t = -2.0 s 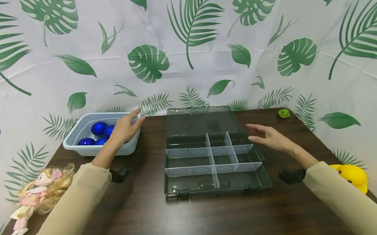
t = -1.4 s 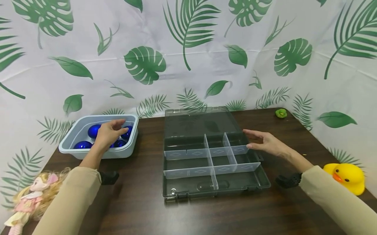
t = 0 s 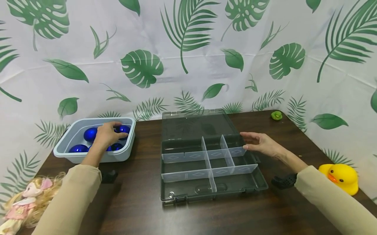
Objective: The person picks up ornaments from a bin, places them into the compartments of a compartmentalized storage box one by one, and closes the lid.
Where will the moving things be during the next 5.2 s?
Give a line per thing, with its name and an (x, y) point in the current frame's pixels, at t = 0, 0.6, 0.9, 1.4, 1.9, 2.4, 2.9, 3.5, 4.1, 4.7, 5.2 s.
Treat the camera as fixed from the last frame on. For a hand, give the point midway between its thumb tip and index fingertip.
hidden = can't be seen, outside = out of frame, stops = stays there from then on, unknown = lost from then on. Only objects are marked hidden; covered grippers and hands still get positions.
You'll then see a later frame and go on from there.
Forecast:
glossy blue ball ornament: (123, 132) (149, 118) (189, 125) (225, 132) (234, 138) (234, 140) (234, 144) stops
left hand: (126, 129) (149, 115) (189, 122) (227, 129) (237, 136) (236, 138) (228, 136) (138, 129) (119, 140) (122, 144) (121, 143)

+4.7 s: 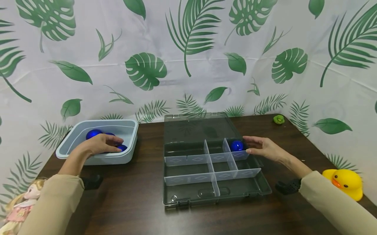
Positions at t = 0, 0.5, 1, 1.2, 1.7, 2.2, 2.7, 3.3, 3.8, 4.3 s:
glossy blue ball ornament: (120, 148) (120, 147) (117, 129) (138, 123) (200, 135) (214, 141) (217, 146) (218, 150) stops
left hand: (125, 146) (124, 145) (120, 125) (138, 119) (202, 131) (217, 138) (219, 143) (214, 140) (153, 122) (114, 128)

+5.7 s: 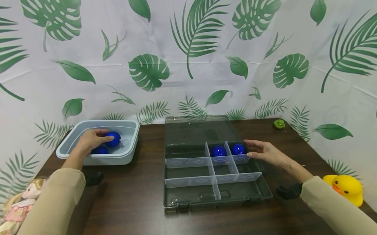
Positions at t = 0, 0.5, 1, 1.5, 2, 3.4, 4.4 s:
matte blue ball ornament: (112, 139) (114, 128) (158, 132) (179, 144) (183, 150) (194, 153) (194, 153)
left hand: (114, 134) (114, 123) (157, 127) (180, 140) (184, 147) (121, 134) (108, 145)

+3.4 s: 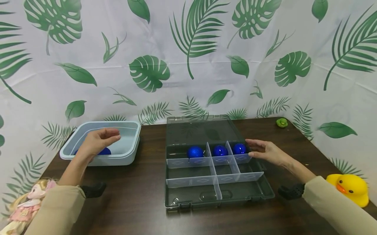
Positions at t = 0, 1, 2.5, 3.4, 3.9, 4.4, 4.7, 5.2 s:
matte blue ball ornament: (104, 151) (104, 153) (157, 134) (240, 146) (254, 150) (256, 152) (249, 162) (247, 166)
left hand: (122, 134) (110, 146) (158, 126) (244, 137) (257, 142) (259, 144) (255, 155) (252, 157)

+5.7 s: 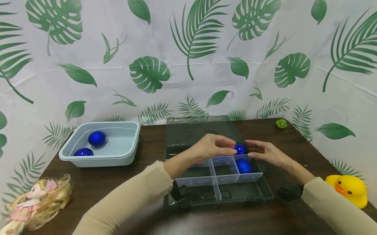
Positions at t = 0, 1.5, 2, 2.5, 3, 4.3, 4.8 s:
matte blue ball ornament: (97, 138) (97, 139) (102, 138) (106, 139) (107, 134) (214, 152) (221, 162)
left hand: (236, 148) (97, 129) (102, 133) (107, 135) (108, 129) (214, 149) (224, 159)

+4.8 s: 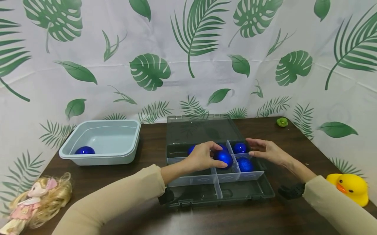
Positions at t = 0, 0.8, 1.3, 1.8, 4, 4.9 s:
matte blue ball ornament: (223, 160) (225, 163) (226, 167) stops
glossy blue ball ornament: (85, 151) (85, 151) (85, 151) (85, 151) (93, 151) (152, 140)
left hand: (225, 157) (227, 161) (219, 157) (144, 132) (100, 147) (156, 132)

